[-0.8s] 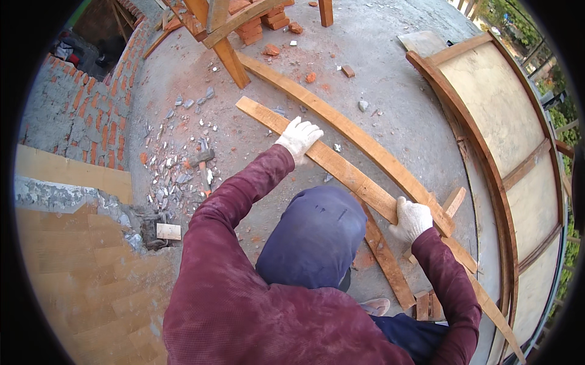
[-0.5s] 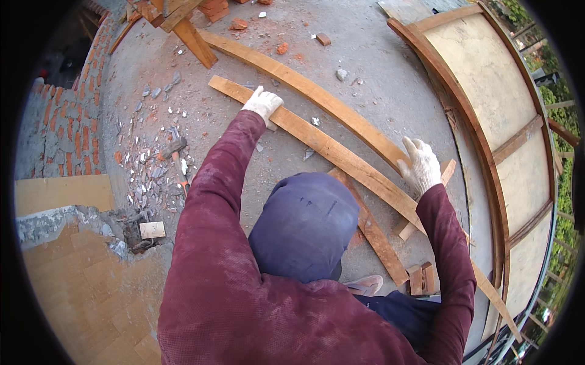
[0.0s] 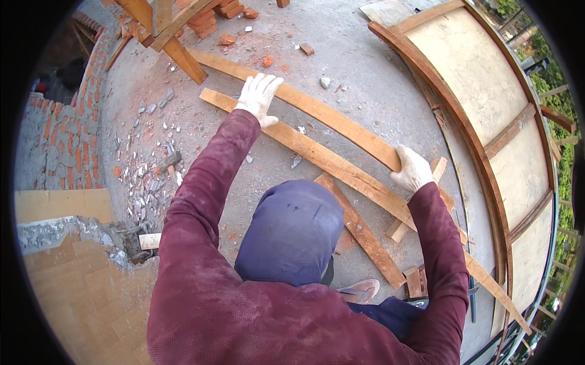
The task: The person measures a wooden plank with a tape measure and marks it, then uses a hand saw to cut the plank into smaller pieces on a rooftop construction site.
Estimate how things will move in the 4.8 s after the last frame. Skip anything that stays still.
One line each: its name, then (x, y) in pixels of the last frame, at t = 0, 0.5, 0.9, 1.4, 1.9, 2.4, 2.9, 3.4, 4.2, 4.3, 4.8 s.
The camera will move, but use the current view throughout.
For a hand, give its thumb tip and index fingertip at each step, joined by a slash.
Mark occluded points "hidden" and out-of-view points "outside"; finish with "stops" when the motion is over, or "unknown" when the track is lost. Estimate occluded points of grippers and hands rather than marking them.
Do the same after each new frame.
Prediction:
long wooden plank: (377, 193) (377, 193) (377, 193) (377, 193) (377, 193) (377, 193) (377, 193) (481, 276) (475, 263) stops
medium-length wooden plank: (336, 121) (315, 139) (310, 136) (318, 138) (371, 182) (373, 182) (422, 222) (458, 237) (446, 225) (444, 224) (442, 221)
hand saw with black handle: hidden (468, 301) (468, 301) (468, 301) (468, 301) (468, 301) (440, 310) (451, 336) (486, 318) (485, 317) (479, 323)
left hand: (273, 118)/(280, 78) (354, 186)/(368, 164) (347, 178)/(360, 157) (354, 178)/(364, 163) (337, 176)/(344, 156) (330, 175)/(362, 141) (451, 245)/(474, 218) (445, 249)/(467, 232) stops
right hand: (396, 171)/(396, 150) (472, 261)/(478, 244) (454, 254)/(461, 233) (455, 249)/(460, 231) (450, 243)/(457, 217) (429, 284)/(447, 279) (374, 306)/(389, 306) (396, 332)/(403, 334) (439, 319)/(443, 320) (438, 322)/(444, 321) (432, 341)/(442, 336)

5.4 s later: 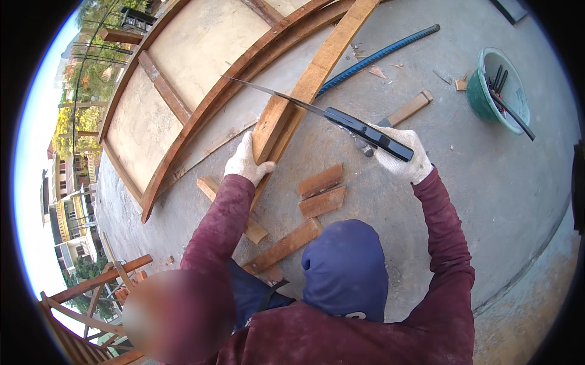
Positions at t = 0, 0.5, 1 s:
medium-length wooden plank: (262, 146) (204, 60) (144, 214)
hand saw with black handle: (320, 111) (308, 131) (291, 136)
left hand: (273, 166)/(246, 135) (234, 85)/(214, 52) (251, 178)/(219, 143)
right hand: (375, 149)/(369, 128) (390, 149)/(387, 139) (381, 157)/(377, 141)

